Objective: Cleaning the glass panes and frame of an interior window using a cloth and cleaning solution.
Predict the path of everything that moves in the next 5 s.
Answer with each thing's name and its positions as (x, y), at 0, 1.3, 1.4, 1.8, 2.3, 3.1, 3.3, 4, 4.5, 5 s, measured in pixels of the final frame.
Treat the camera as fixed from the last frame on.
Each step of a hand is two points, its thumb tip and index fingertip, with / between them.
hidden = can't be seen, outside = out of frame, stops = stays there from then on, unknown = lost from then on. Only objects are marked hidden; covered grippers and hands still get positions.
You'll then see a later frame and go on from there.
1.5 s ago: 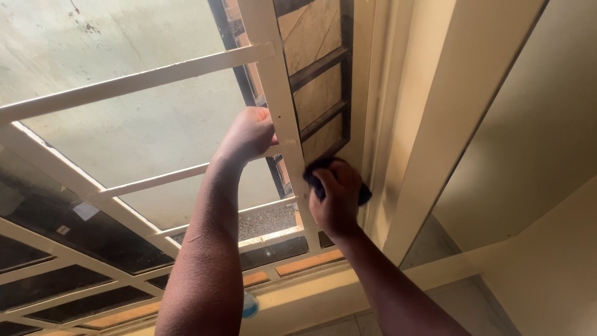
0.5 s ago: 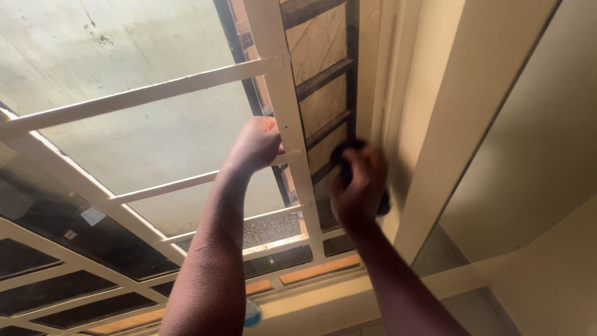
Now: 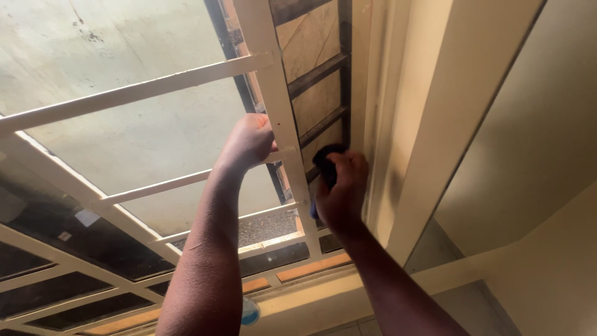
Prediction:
dark blue cloth: (326, 170) (329, 172) (341, 166) (337, 173) (341, 175) (332, 193) (335, 190) (341, 185) (335, 181) (312, 193)
left hand: (284, 119)/(284, 139) (286, 115)/(284, 141) (283, 116)/(283, 140) (279, 115)/(281, 136) (281, 115)/(282, 138) (268, 113)/(280, 126) (257, 99)/(280, 116) (257, 92)/(302, 123) (262, 95)/(299, 122) (265, 98)/(294, 121)
right hand: (323, 174)/(330, 157) (327, 167)/(335, 155) (338, 163)/(345, 151) (334, 169)/(343, 157) (339, 171)/(348, 159) (329, 191)/(338, 179) (332, 188)/(341, 176) (339, 184)/(346, 171) (334, 174)/(343, 165) (310, 192)/(315, 178)

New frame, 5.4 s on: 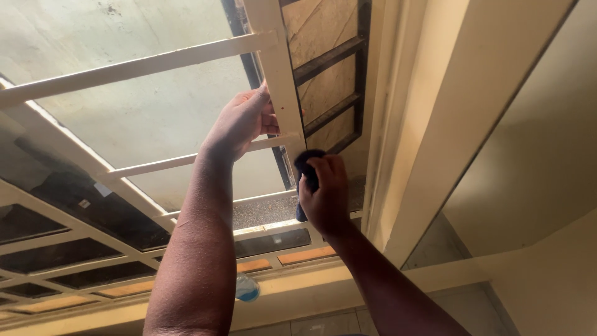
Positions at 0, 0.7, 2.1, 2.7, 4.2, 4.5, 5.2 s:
dark blue cloth: (308, 173) (305, 175) (279, 159) (217, 192) (208, 214) (175, 208) (163, 202)
left hand: (267, 77)/(293, 103) (258, 78)/(277, 100) (168, 140)/(166, 161) (186, 180)/(178, 168) (198, 193)/(176, 169) (163, 187)/(140, 180) (145, 182)/(127, 178)
right hand: (306, 176)/(311, 161) (304, 173)/(309, 160) (277, 151)/(277, 135) (210, 175)/(213, 156) (200, 167)/(200, 153) (215, 149)/(224, 147) (221, 146)/(241, 155)

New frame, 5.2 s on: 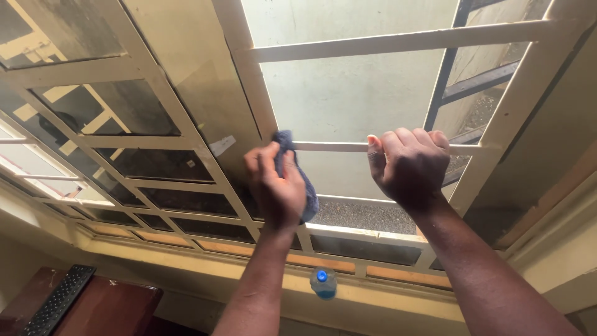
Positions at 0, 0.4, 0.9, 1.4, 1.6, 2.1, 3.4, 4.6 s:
dark blue cloth: (296, 177) (303, 177) (300, 181) (296, 198) (283, 207) (234, 235) (255, 212) (300, 292)
left hand: (285, 153)/(273, 145) (294, 155)/(281, 149) (294, 154)/(282, 147) (297, 169)/(288, 156) (278, 175)/(277, 165) (205, 177)/(234, 182) (254, 188)/(266, 186) (282, 252)/(279, 241)
right hand: (372, 138)/(387, 152) (374, 137)/(387, 151) (374, 136)/(386, 149) (369, 131)/(383, 146) (368, 130)/(382, 146) (385, 131)/(390, 147) (328, 183)/(334, 184) (315, 278)/(320, 267)

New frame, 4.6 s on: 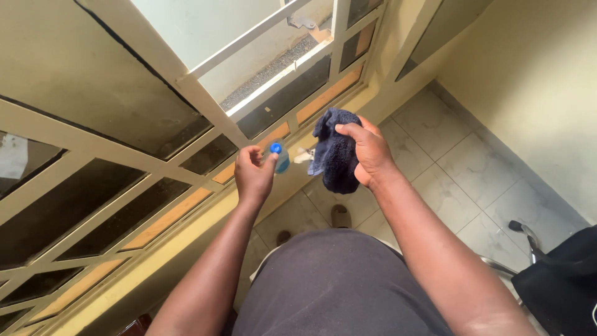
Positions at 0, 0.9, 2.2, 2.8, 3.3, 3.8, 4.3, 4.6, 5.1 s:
dark blue cloth: (336, 151) (341, 151) (312, 143) (312, 141) (312, 145) (309, 149) (309, 151) (306, 156) (307, 156)
plastic cleaner bottle with blue cap: (279, 159) (259, 148) (265, 140) (264, 133) (255, 147) (245, 158) (246, 156) (244, 152) (242, 154)
left hand: (273, 154)/(260, 151) (270, 152)/(258, 148) (260, 145)/(261, 124) (261, 140)/(256, 128) (257, 148)/(257, 141) (257, 157)/(256, 156) (259, 153)/(256, 154) stops
right hand: (340, 127)/(332, 118) (343, 133)/(338, 131) (311, 127)/(303, 120) (312, 125)/(305, 119) (305, 130)/(300, 124) (306, 132)/(296, 127) (305, 128)/(296, 130) (303, 132)/(295, 134) (301, 134)/(292, 137)

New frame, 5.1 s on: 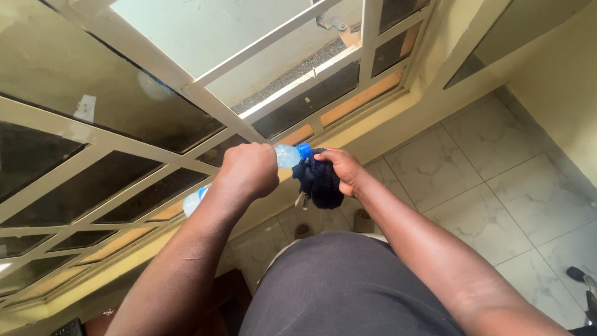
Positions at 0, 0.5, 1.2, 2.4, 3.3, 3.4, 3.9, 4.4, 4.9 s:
dark blue cloth: (320, 180) (319, 177) (305, 180) (218, 215) (235, 213) (238, 213) (241, 209) (245, 209) (246, 207)
plastic cleaner bottle with blue cap: (248, 174) (245, 178) (226, 186) (158, 234) (168, 228) (168, 227) (176, 225) (179, 224) (181, 222)
left hand: (262, 174)/(260, 172) (253, 181)/(253, 176) (227, 186)/(221, 170) (156, 236)/(146, 243) (165, 230)/(156, 236) (166, 228)/(157, 235) (179, 222)/(172, 225) (182, 222)/(179, 226) (188, 219)/(179, 227)
right hand: (318, 156)/(308, 158) (320, 153)/(309, 154) (303, 156)/(292, 157) (208, 195)/(206, 196) (228, 194)/(226, 194) (230, 194)/(229, 194) (233, 189)/(232, 189) (239, 188)/(235, 189) (241, 186)/(238, 186)

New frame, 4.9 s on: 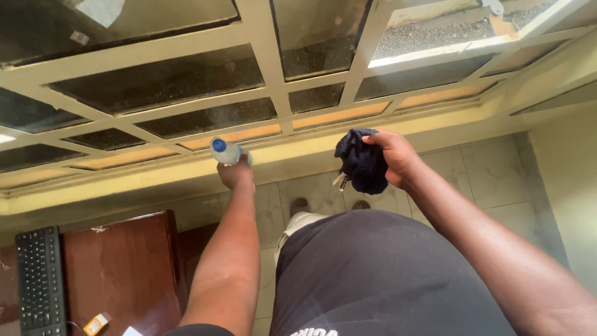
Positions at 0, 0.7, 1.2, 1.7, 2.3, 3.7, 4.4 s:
dark blue cloth: (361, 161) (363, 148) (353, 146) (350, 134) (349, 120) (374, 138) (364, 115)
left hand: (245, 153)/(226, 158) (318, 137)/(317, 144) (317, 80)/(321, 72) (344, 31)/(369, 11) (362, 38)/(390, 12) (393, 74)/(400, 71) (380, 31)/(414, 7)
right hand: (368, 138)/(360, 137) (382, 119)/(366, 116) (374, 129)/(367, 122) (368, 115)/(362, 109) (368, 97)/(362, 97) (397, 124)/(389, 121) (383, 100)/(385, 94)

